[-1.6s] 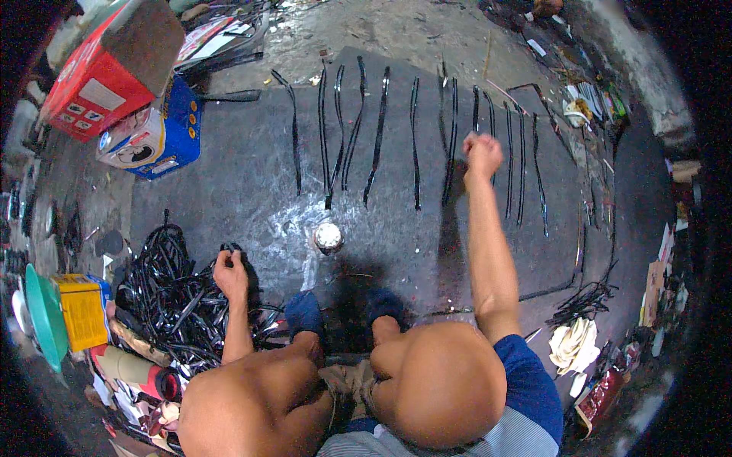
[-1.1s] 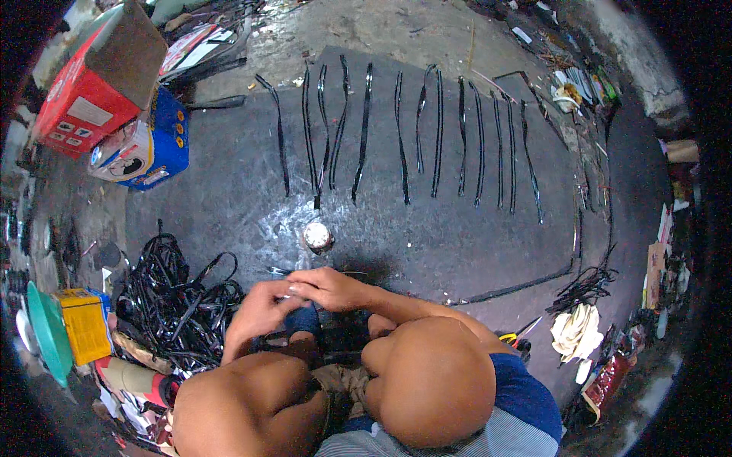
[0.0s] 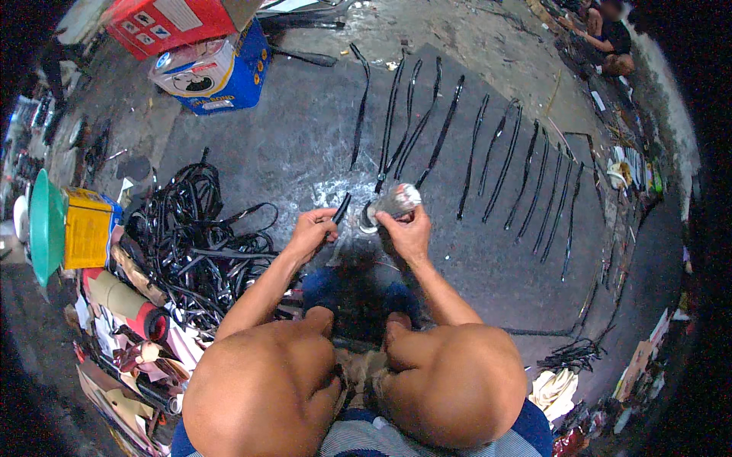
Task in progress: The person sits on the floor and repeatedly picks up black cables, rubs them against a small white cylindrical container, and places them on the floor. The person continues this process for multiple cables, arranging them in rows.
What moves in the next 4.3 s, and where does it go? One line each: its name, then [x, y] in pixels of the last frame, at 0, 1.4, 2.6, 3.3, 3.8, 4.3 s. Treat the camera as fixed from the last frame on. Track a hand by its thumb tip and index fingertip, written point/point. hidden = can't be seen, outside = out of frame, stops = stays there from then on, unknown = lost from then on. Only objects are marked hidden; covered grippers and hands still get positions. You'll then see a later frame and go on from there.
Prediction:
small cylindrical container with white end: [396, 202] [375, 217] [377, 219] [377, 219] [379, 219] [391, 202]
black cable strip: [341, 210] [284, 261] [420, 46] [310, 104] stops
black cable strip: hidden hidden hidden [196, 218] [153, 238] [285, 249]
left hand: [334, 227]/[339, 215] [372, 235]/[373, 205] [283, 202]/[269, 188] [207, 219]/[202, 221] [155, 225]/[152, 219] [351, 238]/[359, 224]
right hand: [376, 215]/[394, 196] [386, 226]/[391, 212] outside [360, 180]/[346, 169] [370, 238]/[383, 207] [374, 216]/[401, 189]

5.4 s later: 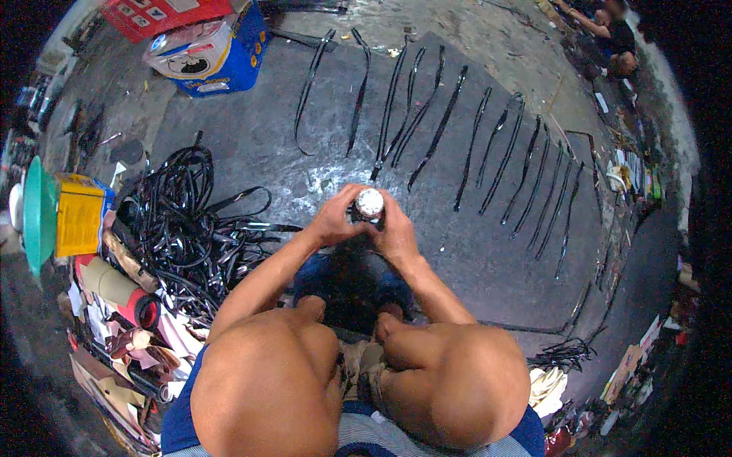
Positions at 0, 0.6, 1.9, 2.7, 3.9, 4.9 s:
small cylindrical container with white end: [368, 205] [374, 203] [362, 203] [362, 203] [393, 196] [374, 207]
black cable strip: [286, 230] [284, 231] [617, 266] [590, 238] stops
black cable strip: hidden hidden [263, 199] [297, 269] [339, 225] [295, 223]
left hand: [365, 222]/[367, 190] [371, 221]/[370, 193] [264, 201]/[259, 199] [245, 258]/[244, 244] [331, 234]/[348, 220] [366, 221]/[370, 196]
right hand: [366, 222]/[382, 192] [405, 201]/[417, 189] [611, 295]/[609, 303] [334, 271]/[338, 274] [376, 208]/[402, 191] [383, 213]/[386, 198]

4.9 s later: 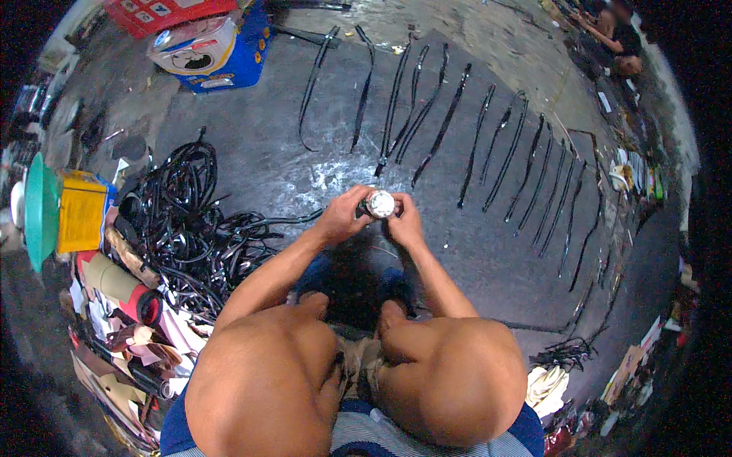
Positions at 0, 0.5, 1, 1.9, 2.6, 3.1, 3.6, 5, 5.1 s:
small cylindrical container with white end: [379, 205] [376, 205] [372, 205] [372, 205] [414, 182] [425, 199] [380, 196] [384, 200] [386, 201]
black cable strip: [300, 219] [409, 198] [528, 136] [468, 125] stops
black cable strip: hidden hidden hidden [121, 206] [350, 193] [352, 219] [352, 209] [479, 183] [510, 160]
left hand: [371, 218]/[375, 193] [370, 219]/[371, 197] [328, 202]/[329, 169] [126, 199]/[127, 210] [346, 209]/[348, 196] [342, 225]/[350, 212] [348, 205]/[349, 203] [381, 215]/[383, 190] [380, 219]/[383, 191]
right hand: [388, 211]/[391, 196] [454, 192]/[465, 193] [620, 100]/[616, 90] [428, 202]/[441, 200] [400, 187]/[421, 174] [413, 202]/[435, 197] [367, 211]/[391, 188] [592, 165]/[582, 119] [642, 114]/[630, 65]

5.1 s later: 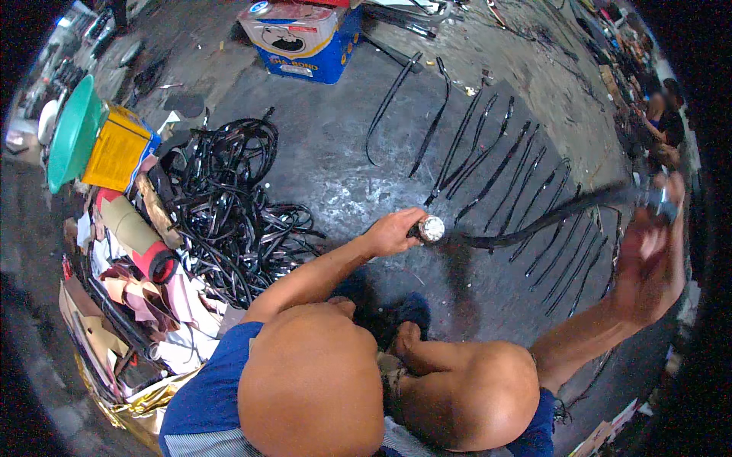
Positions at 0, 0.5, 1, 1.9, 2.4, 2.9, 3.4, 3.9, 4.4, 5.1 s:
small cylindrical container with white end: [429, 230] [420, 229] [420, 229] [420, 229] [421, 230] [436, 216] [464, 228] [417, 230] [422, 231] [416, 226]
black cable strip: [549, 219] [457, 28] [355, 100] stops
black cable strip: hidden hidden [244, 152] [337, 260] [383, 209] [410, 221] [418, 232] [339, 239] [327, 238] [571, 232]
left hand: [417, 244]/[426, 219] [271, 146]/[255, 133] [262, 169]/[260, 167] [381, 289]/[390, 264] [357, 227]/[361, 225] [384, 234]/[396, 221] [392, 225]/[391, 226] [411, 248]/[420, 214] [406, 241]/[420, 220] [401, 239]/[412, 209]
right hand: [663, 211]/[665, 169] outside [343, 204]/[338, 183] [368, 283]/[373, 286] [407, 238]/[424, 220] [412, 226]/[443, 210] [445, 232]/[469, 225] [415, 243]/[429, 221] [434, 233]/[443, 230] [656, 248]/[658, 243]

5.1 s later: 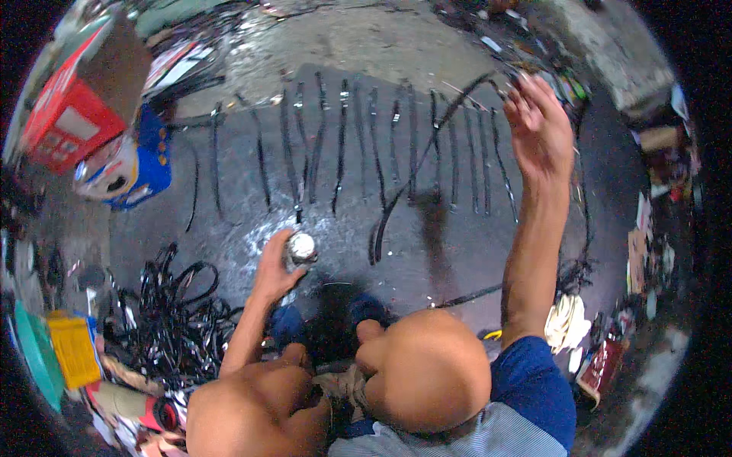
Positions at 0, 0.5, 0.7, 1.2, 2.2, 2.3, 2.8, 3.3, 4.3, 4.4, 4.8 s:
small cylindrical container with white end: [301, 247] [305, 248] [305, 248] [305, 248] [305, 248] [305, 248] [317, 226] [335, 229] [311, 246] stops
black cable strip: [429, 143] [550, 133] [541, 148] [530, 203] [511, 178] stops
black cable strip: hidden [188, 284] [199, 280] [192, 282] [287, 319] [303, 306] [277, 252] [300, 271] [247, 308] [249, 308] [325, 225]
left hand: [302, 264]/[290, 235] [197, 291]/[180, 285] [207, 287]/[197, 283] [198, 287]/[191, 284] [297, 326]/[294, 301] [312, 310]/[312, 306] [276, 273]/[276, 259] [290, 288]/[298, 268] [316, 261]/[304, 239] stops
right hand: [525, 79]/[526, 73] [600, 130]/[600, 133] [563, 174]/[562, 176] [555, 240]/[557, 245] [298, 317]/[307, 313] [312, 306]/[319, 300] [309, 241]/[322, 219] [327, 242]/[344, 221] [330, 243]/[324, 233] [327, 241]/[322, 233] [374, 186]/[384, 168]

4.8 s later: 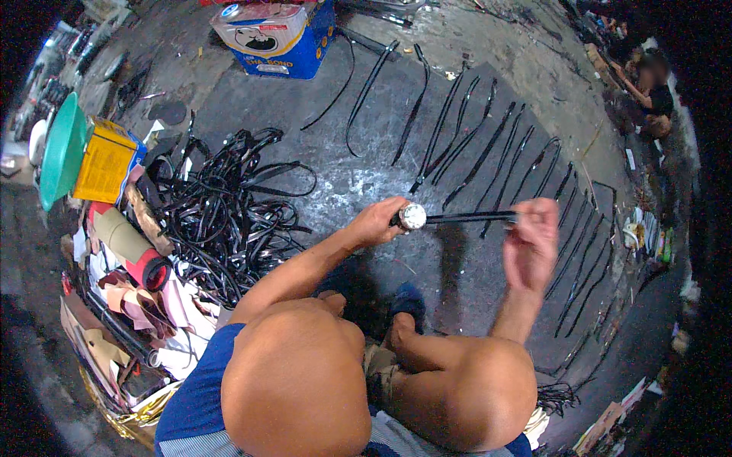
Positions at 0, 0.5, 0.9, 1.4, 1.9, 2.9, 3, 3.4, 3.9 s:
small cylindrical container with white end: [411, 216] [411, 218] [412, 220] [412, 220] [412, 220] [444, 205] [448, 203] [451, 215] [417, 214]
black cable strip: [467, 217] [498, 131] [480, 30] [444, 100] stops
black cable strip: hidden hidden hidden [304, 189] [318, 247] [385, 199] [391, 202] [400, 223] [391, 215]
left hand: [404, 229]/[409, 208] [401, 233]/[409, 205] [323, 192]/[313, 170] [307, 194]/[304, 190] [283, 233]/[279, 235] [379, 205]/[383, 196] [383, 210]/[388, 201] [386, 226]/[391, 224] [384, 216]/[387, 209]
right hand: [521, 217]/[537, 209] [620, 103]/[614, 66] outside [433, 149]/[435, 146] [355, 257]/[354, 265] [428, 209]/[444, 202] [433, 206]/[448, 198] [436, 220]/[457, 214] [401, 226]/[424, 216]

